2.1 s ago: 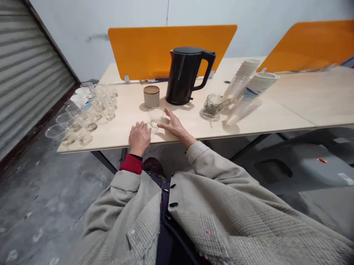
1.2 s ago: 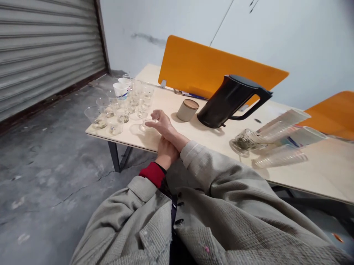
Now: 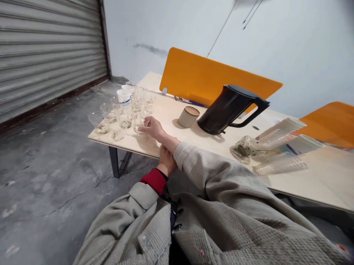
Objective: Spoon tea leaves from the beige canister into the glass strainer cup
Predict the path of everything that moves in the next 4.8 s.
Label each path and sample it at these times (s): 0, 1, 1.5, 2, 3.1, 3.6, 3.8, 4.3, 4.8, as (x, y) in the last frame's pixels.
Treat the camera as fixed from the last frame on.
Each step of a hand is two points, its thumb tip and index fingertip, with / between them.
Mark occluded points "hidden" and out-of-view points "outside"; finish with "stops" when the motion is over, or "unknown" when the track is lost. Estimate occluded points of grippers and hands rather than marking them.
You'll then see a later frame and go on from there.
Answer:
clear plastic cup: hidden (299, 156) (292, 159) (330, 147) (191, 133) (194, 132) stops
beige canister: (188, 118) (188, 118) (188, 118) (188, 118) (188, 118) (188, 118) (188, 118) (195, 117) (215, 144)
round wooden lid: (192, 111) (192, 111) (192, 111) (192, 111) (192, 111) (192, 111) (192, 111) (199, 110) (223, 137)
left hand: (179, 153)/(181, 143) (183, 145)/(180, 140) (183, 145)/(179, 139) (184, 146)/(179, 139) (183, 148)/(180, 141) (183, 149)/(181, 141) (183, 148)/(180, 141) (184, 149)/(181, 142) (188, 149)/(183, 140)
right hand: (136, 129)/(145, 123) (316, 164)/(316, 158) (292, 159)/(287, 156) (338, 149)/(327, 149) (191, 134)/(188, 136) (205, 113)/(206, 109) (190, 109)/(197, 101) (191, 112)/(198, 105) (213, 139)/(221, 127)

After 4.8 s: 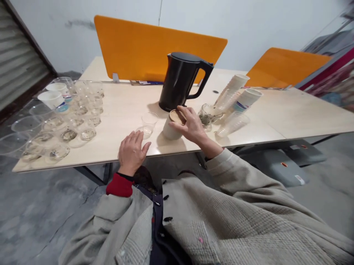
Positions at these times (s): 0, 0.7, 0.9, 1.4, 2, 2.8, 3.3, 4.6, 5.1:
beige canister: (174, 127) (166, 137) (157, 139) (152, 140) (153, 139) (154, 138) (154, 138) (156, 139) (156, 140)
round wooden lid: (177, 117) (169, 130) (160, 133) (160, 126) (190, 132) stops
small gold spoon: hidden hidden hidden hidden (218, 113) (216, 110) (220, 108) (168, 130) (168, 128)
left hand: (148, 142)/(143, 133) (174, 143)/(161, 125) (165, 146)/(153, 127) (162, 148)/(146, 129) (162, 147)/(144, 128) (162, 147)/(144, 128) (161, 147)/(144, 128) (164, 149)/(146, 129) (164, 149)/(147, 129)
right hand: (168, 123)/(174, 107) (160, 138)/(164, 120) (151, 142)/(155, 123) (150, 131)/(153, 116) (186, 131)/(195, 123) (220, 109)/(214, 110) (235, 104)/(228, 107) (185, 119)/(181, 124) (184, 118)/(179, 124)

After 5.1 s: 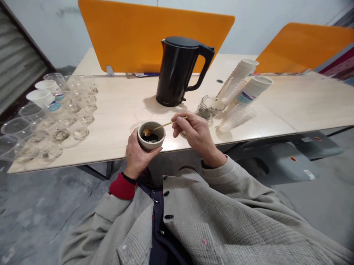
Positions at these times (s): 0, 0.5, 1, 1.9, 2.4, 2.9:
round wooden lid: (184, 132) (184, 132) (184, 132) (184, 132) (184, 132) (185, 125)
small gold spoon: (159, 127) (154, 112) (152, 111) (214, 105) (214, 110) (214, 110)
right hand: (175, 116)/(172, 122) (162, 109)/(158, 115) (162, 110)/(156, 114) (225, 101)/(218, 104) (208, 117)/(211, 111) (174, 126)/(178, 115)

